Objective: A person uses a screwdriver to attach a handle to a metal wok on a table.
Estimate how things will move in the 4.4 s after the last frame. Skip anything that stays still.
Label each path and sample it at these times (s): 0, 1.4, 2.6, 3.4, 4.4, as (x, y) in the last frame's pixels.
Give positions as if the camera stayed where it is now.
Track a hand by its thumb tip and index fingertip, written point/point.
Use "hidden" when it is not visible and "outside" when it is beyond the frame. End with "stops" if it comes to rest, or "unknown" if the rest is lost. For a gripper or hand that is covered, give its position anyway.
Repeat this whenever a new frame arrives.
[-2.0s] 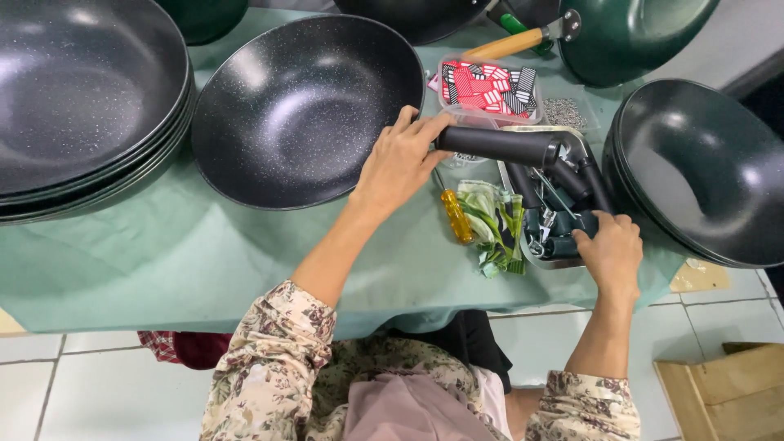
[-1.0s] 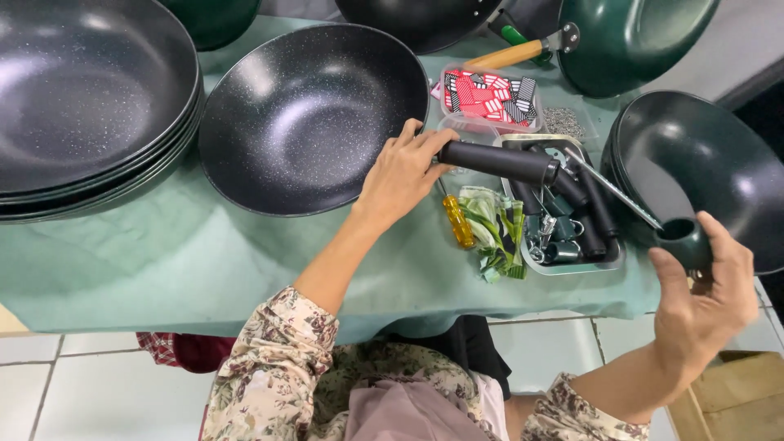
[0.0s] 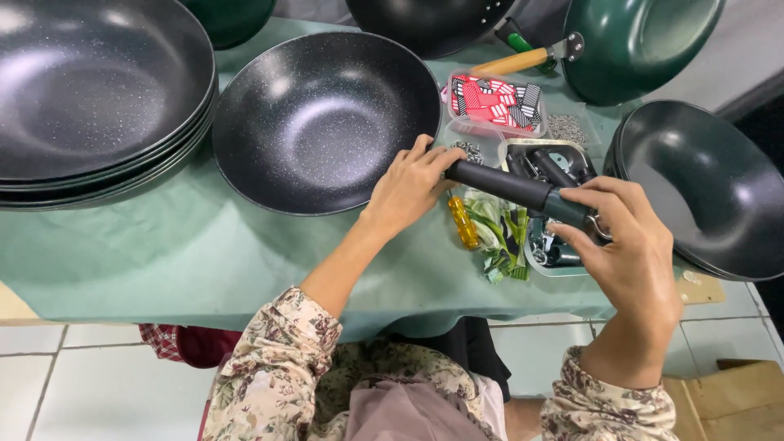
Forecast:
black speckled wok: (326, 124) (327, 109) (330, 102) (322, 85) (323, 83)
black handle grip: (500, 185) (487, 186) (485, 189) (478, 156) (474, 152)
green end cap with ring bolt: (568, 209) (543, 209) (533, 214) (528, 175) (531, 170)
left hand: (452, 181)/(458, 157) (446, 180)/(455, 155) (446, 180)/(459, 156) (467, 176)/(478, 173) (523, 167)/(524, 166)
right hand: (555, 225)/(568, 191) (545, 213)/(557, 188) (529, 229)/(543, 201) (534, 175)/(534, 161) (552, 194)/(556, 178)

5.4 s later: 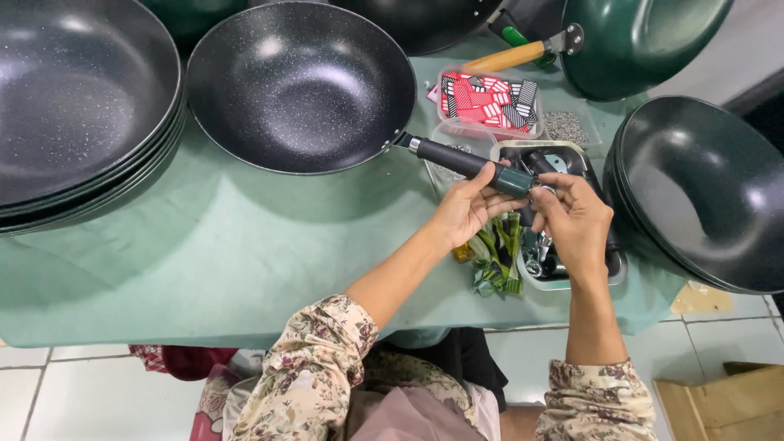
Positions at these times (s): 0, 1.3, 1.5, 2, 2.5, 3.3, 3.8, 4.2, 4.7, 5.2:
right hand: (536, 188)/(540, 178) (537, 183)/(538, 207) (536, 179)/(538, 206) (530, 187)/(529, 184) (519, 195)/(536, 180) (529, 183)/(535, 177) (535, 175)/(539, 203) (524, 194)/(536, 189) (525, 186)/(539, 189) (529, 177)/(533, 172)

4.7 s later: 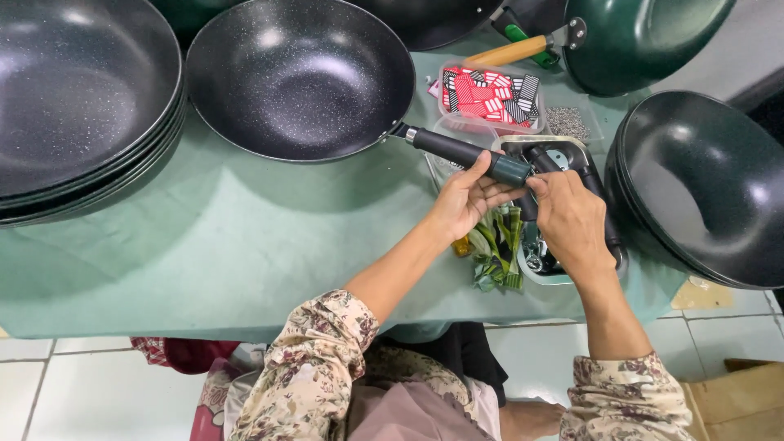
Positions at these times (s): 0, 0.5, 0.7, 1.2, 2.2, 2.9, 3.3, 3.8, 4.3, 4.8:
right hand: (529, 181)/(542, 184) (533, 172)/(537, 168) (519, 192)/(530, 175) (534, 166)/(528, 194) (532, 173)/(528, 195) (531, 168)/(531, 191) (526, 184)/(529, 180) (532, 169)/(526, 184) (526, 171)/(533, 190) (519, 192)/(531, 169)

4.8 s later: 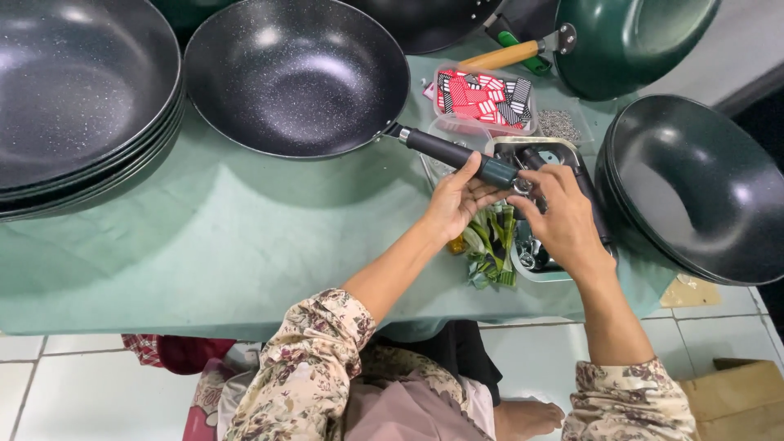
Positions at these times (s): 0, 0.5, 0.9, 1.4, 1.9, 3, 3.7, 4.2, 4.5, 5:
black speckled wok: (296, 76) (295, 78) (295, 77) (294, 79) (294, 78) (309, 96) stops
black handle grip: (443, 151) (442, 150) (442, 152) (442, 153) (441, 152) (454, 175) stops
green end cap with ring bolt: (499, 174) (498, 171) (498, 173) (497, 174) (496, 175) (503, 192) stops
left hand: (478, 157)/(494, 158) (478, 154)/(494, 154) (477, 154)/(492, 156) (478, 156)/(493, 157) (477, 156)/(492, 158) (491, 109)/(495, 113) (473, 106)/(473, 105) (497, 74)/(495, 73) (490, 86)/(496, 65) (510, 82)/(514, 74)
right hand: (514, 194)/(526, 171) (523, 174)/(520, 190) (512, 195)/(527, 172) (517, 178)/(522, 187) (522, 173)/(521, 192) (537, 130)/(538, 132) (491, 105)/(493, 108) (555, 122)/(554, 126) (563, 139)/(567, 137) (570, 105)/(567, 102)

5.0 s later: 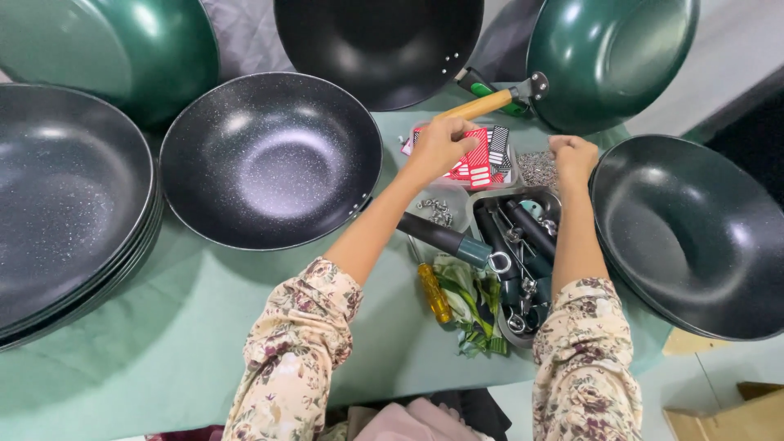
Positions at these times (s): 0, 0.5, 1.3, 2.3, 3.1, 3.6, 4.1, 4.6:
red and white striped tag: (475, 157) (464, 206) (383, 358) (385, 380) (401, 371) (389, 382) (386, 393) (393, 340)
small metal ball chain: hidden (522, 166) (403, 330) (383, 348) (393, 340) (384, 349) (378, 366) (421, 339)
left hand: (477, 147)/(480, 136) (458, 185)/(463, 175) (373, 338)/(378, 318) (384, 347)/(392, 334) (393, 338)/(397, 329) (389, 343)/(393, 334) (389, 356)/(393, 349) (403, 333)/(401, 338)
right hand: (551, 148)/(547, 145) (536, 154)/(531, 152) (408, 332)/(408, 324) (390, 352)/(392, 346) (396, 342)/(399, 338) (386, 351)/(389, 346) (382, 366)/(376, 364) (437, 345)/(434, 339)

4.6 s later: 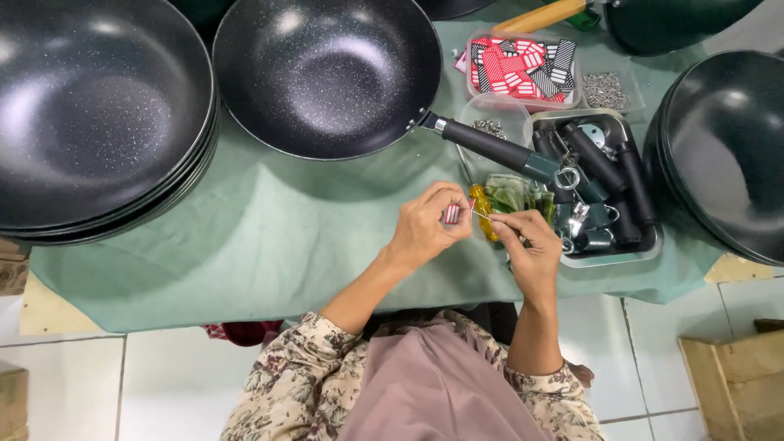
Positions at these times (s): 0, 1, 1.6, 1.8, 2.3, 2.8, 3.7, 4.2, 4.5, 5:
red and white striped tag: (454, 213) (537, 211) (549, 210) (548, 214) (549, 218) stops
small metal ball chain: (481, 214) (548, 191) (560, 185) (562, 184) (559, 186) stops
left hand: (464, 208)/(464, 209) (529, 194)/(523, 199) (539, 198)/(533, 199) (540, 201)/(533, 201) (544, 208)/(538, 208) (543, 207)/(538, 209) (548, 216)/(547, 215) (546, 215)/(545, 216) (549, 219)/(549, 219) (552, 213)/(552, 213)
right hand: (494, 222)/(492, 216) (567, 179)/(585, 149) (573, 175)/(581, 168) (572, 172)/(577, 169) (572, 181)/(597, 148) (563, 189)/(600, 153) (559, 183)/(608, 158) (562, 186)/(613, 161) (560, 183)/(626, 164) (561, 192)/(596, 160)

